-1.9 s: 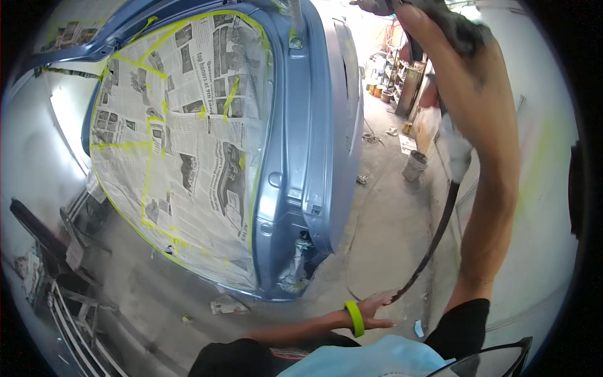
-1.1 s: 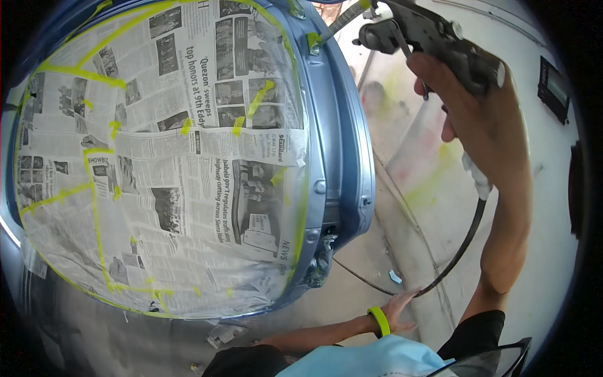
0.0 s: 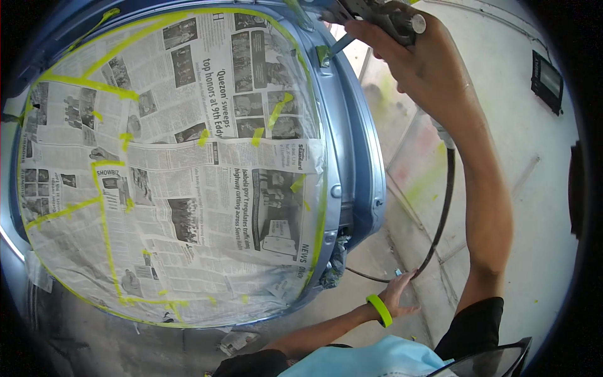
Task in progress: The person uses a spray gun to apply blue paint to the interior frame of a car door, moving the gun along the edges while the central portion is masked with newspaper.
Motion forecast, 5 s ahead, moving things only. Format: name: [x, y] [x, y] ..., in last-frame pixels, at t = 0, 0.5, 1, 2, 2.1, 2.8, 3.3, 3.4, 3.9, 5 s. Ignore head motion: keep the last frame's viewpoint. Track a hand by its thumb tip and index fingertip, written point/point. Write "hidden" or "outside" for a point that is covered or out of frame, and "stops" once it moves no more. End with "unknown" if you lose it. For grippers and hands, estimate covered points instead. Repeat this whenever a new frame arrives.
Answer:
metal spray gun with paint cup: [372, 13] [382, 11] [410, 11] [472, 125] [471, 131] [456, 321] [370, 358] [349, 364] [417, 334] outside
black air hose: [441, 226] [447, 219] [445, 219] [447, 277] [445, 277] outside outside outside outside [254, 288]
left hand: [415, 309]/[414, 269] [412, 305]/[409, 266] [409, 302]/[406, 263] [402, 331]/[407, 301] [400, 329]/[403, 300] outside/[331, 376] outside outside outside outside/[291, 351]
right hand: [352, 24]/[365, 30] [372, 25]/[378, 32] [395, 13]/[400, 11] [469, 173]/[476, 151] [466, 177]/[474, 156] [460, 333]/[440, 327] [390, 366]/[349, 364] outside/[333, 370] outside/[345, 333] unknown

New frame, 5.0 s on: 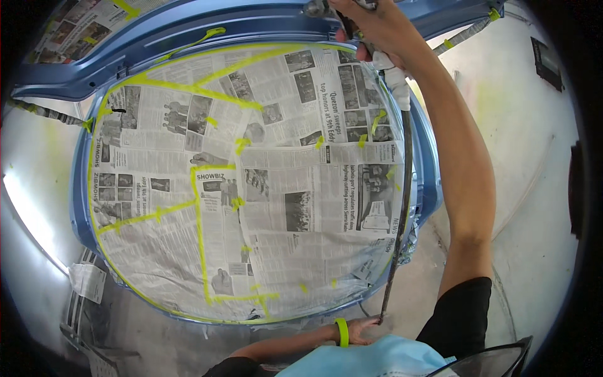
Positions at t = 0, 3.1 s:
metal spray gun with paint cup: [344, 9] [404, 57]
black air hose: [403, 221] [341, 237]
right hand: outside/[345, 13] [380, 64]/[379, 73]

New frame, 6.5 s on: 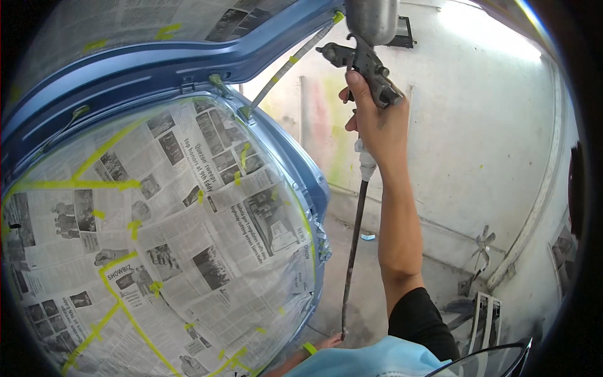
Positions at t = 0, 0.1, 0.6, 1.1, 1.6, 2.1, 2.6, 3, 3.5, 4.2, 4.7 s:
metal spray gun with paint cup: [366, 58] [392, 63] [402, 75] [368, 74] [329, 83] [356, 87] [444, 43] [480, 61] [448, 43] [224, 273] [293, 376]
black air hose: [352, 256] [354, 253] [352, 240] [324, 236] [312, 247] [351, 256] [387, 265] [377, 267] [359, 278] [309, 357] [341, 352]
right hand: [352, 72]/[350, 82] [377, 75]/[371, 83] [389, 83]/[378, 92] [354, 79]/[345, 88] [313, 92]/[310, 99] [348, 102]/[340, 109] [435, 59]/[420, 66] [464, 67]/[446, 75] [437, 50]/[416, 57] [248, 292]/[239, 297] [310, 369]/outside

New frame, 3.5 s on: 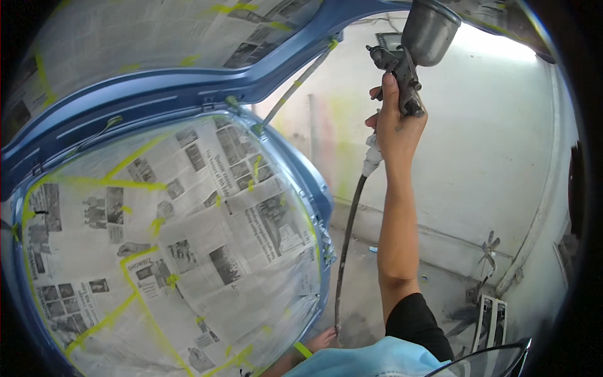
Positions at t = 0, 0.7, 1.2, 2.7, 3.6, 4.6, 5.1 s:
metal spray gun with paint cup: [404, 64] [238, 255] [294, 362] outside [449, 191] [433, 80] [426, 77]
black air hose: [344, 253] [311, 347] [339, 341] [361, 371] [380, 358] [367, 265] [358, 274]
black-framed eyeglasses: hidden hidden hidden hidden outside [324, 363] [317, 370]
right hand: [392, 73]/[382, 79] [256, 271]/[249, 278] [310, 355]/[299, 373] outside [454, 212]/[418, 217] [418, 88]/[403, 99] [409, 88]/[396, 98]

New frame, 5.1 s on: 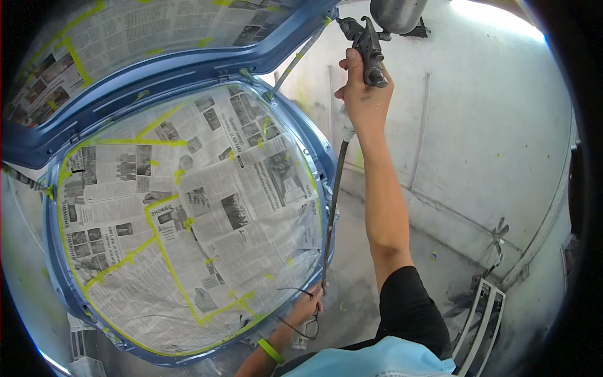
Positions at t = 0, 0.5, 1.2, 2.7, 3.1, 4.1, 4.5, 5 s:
metal spray gun with paint cup: [370, 40] [340, 38] [88, 150] [189, 117] [197, 95] hidden hidden [123, 116]
black air hose: [333, 212] [328, 219] [187, 272] [219, 263] [248, 239] [220, 373] outside [180, 300]
black-framed eyeglasses: [303, 316] [304, 316] [262, 333] [266, 335] [289, 318] outside hidden outside
left hand: [321, 290]/[325, 284] [320, 293]/[321, 288] [262, 308]/[261, 300] [272, 312]/[274, 305] [291, 293]/[293, 288] outside unknown
right hand: [351, 50]/[349, 60] [324, 52]/[324, 63] [83, 167]/[91, 176] [171, 126]/[172, 131] [192, 94]/[188, 106] [155, 248]/[162, 263] [78, 195]/[81, 204] [110, 92]/[113, 108]

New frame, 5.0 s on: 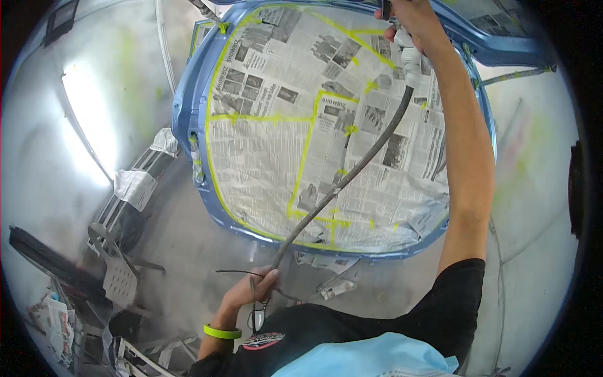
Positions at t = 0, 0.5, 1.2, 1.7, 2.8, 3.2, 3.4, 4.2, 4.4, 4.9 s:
metal spray gun with paint cup: [388, 6] outside outside outside outside outside outside [268, 1] [252, 4] [223, 0]
black air hose: [344, 184] [317, 138] [252, 121] [254, 127] [244, 120] [226, 112] [218, 107] [251, 133] [244, 132] [250, 133]
black-framed eyeglasses: [254, 306] [253, 267] [218, 240] [219, 232] [223, 220] [225, 206] [225, 210] [223, 224] stops
left hand: [275, 272]/[276, 284] [275, 233]/[284, 245] [243, 211]/[252, 225] [243, 209]/[250, 222] [244, 210]/[251, 217] [241, 205]/[249, 211] [239, 201]/[248, 206] [242, 213]/[247, 224] [242, 215]/[247, 224] [246, 211]/[251, 222]
right hand: outside outside outside/[264, 0] [263, 1]/[277, 12] outside outside outside [252, 15]/[262, 21] [236, 19]/[246, 22] [211, 18]/[231, 17]

